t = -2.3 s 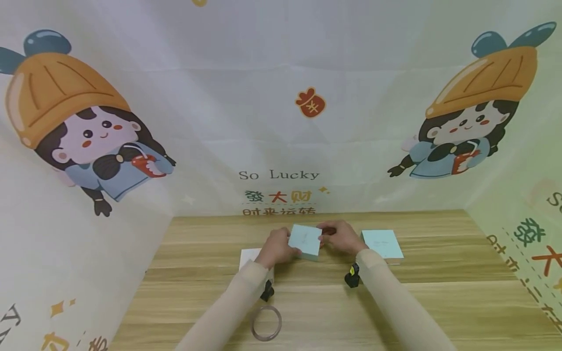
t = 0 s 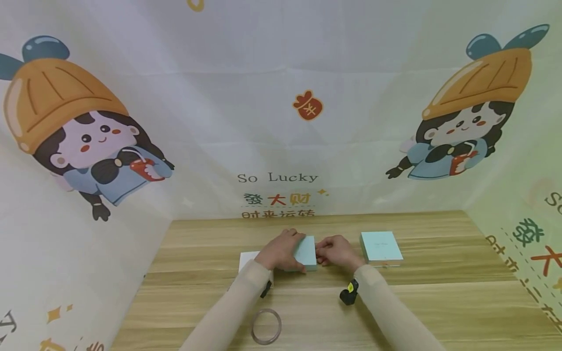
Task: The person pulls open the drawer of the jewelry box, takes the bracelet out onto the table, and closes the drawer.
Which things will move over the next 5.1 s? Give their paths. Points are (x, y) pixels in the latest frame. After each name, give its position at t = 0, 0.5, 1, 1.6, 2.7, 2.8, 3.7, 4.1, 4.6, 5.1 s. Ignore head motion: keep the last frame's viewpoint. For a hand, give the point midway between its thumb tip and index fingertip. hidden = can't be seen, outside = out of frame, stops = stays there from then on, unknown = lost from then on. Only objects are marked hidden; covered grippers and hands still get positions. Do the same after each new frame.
right hand: (307, 245) (309, 247) (308, 247) (310, 247) (322, 247) (322, 247) (329, 247) (334, 247) (335, 246) (329, 236)

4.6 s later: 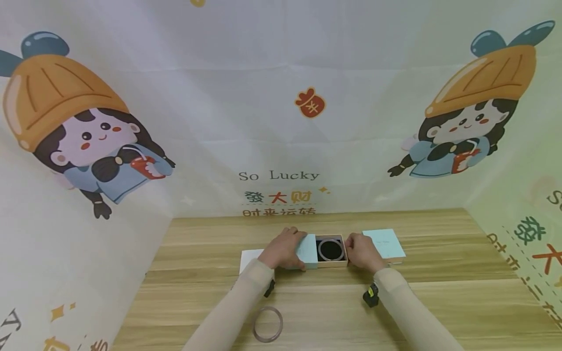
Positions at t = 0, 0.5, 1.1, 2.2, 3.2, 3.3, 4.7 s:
pale translucent bangle bracelet: (331, 251) (331, 251) (329, 249) (323, 247) (326, 244) (327, 245) (306, 315)
right hand: (336, 244) (330, 235) (315, 240) (310, 244) (309, 242) (310, 243) (292, 306)

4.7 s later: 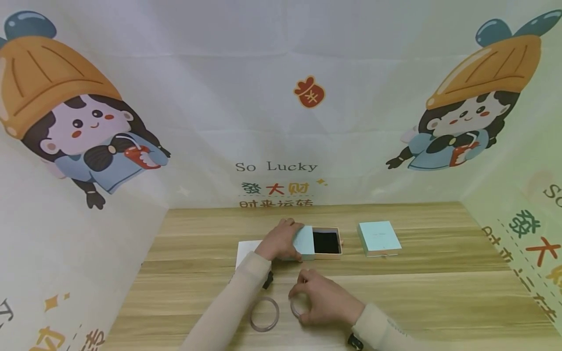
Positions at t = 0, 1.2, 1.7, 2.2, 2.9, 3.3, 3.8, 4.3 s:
right hand: (288, 297) (294, 287) (304, 255) (316, 230) (330, 231) (330, 239) (328, 238) (326, 237)

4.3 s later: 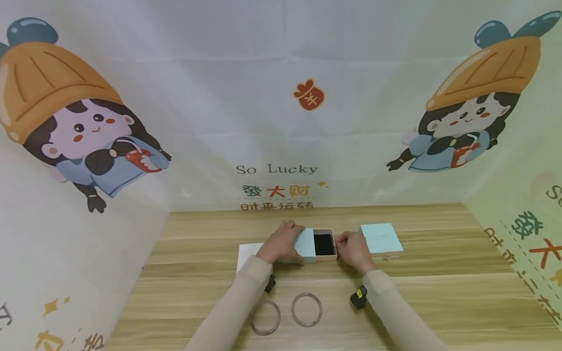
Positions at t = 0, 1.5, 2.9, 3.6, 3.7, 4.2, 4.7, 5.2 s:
left hand: (297, 239) (297, 239) (286, 236) (287, 251) (287, 250) (287, 241) stops
right hand: (327, 239) (310, 240) (302, 228) (300, 234) (301, 234) (311, 239) (313, 250) (310, 258)

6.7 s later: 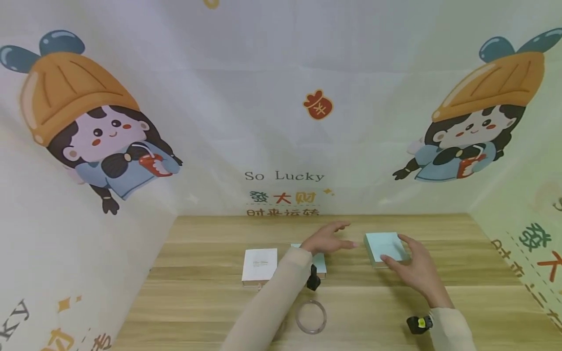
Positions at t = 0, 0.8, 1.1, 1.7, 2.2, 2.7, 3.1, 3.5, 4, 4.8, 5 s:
light blue jewelry box: (386, 249) (386, 248) (386, 249) (383, 248) (375, 251) (369, 254) (363, 255) stops
left hand: (342, 228) (360, 234) (360, 236) (356, 238) (351, 247) (346, 249) (341, 250) (340, 251) (354, 248) stops
right hand: (375, 240) (383, 251) (383, 252) (382, 250) (375, 246) (366, 241) (360, 239) (360, 236) (365, 248) (367, 253) (367, 253)

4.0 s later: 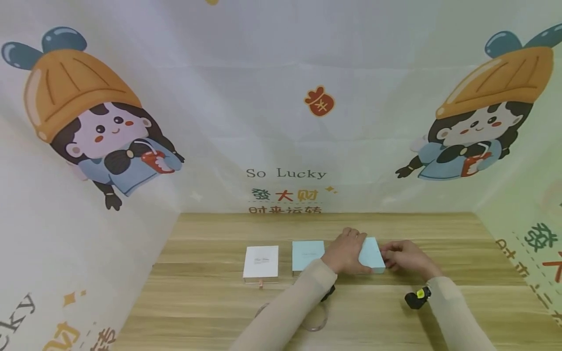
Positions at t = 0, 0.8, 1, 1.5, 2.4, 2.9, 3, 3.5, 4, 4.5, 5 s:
right hand: (367, 246) (368, 251) (369, 251) (375, 251) (388, 250) (393, 251) (393, 250) (396, 251) (396, 250) (393, 244) (384, 242)

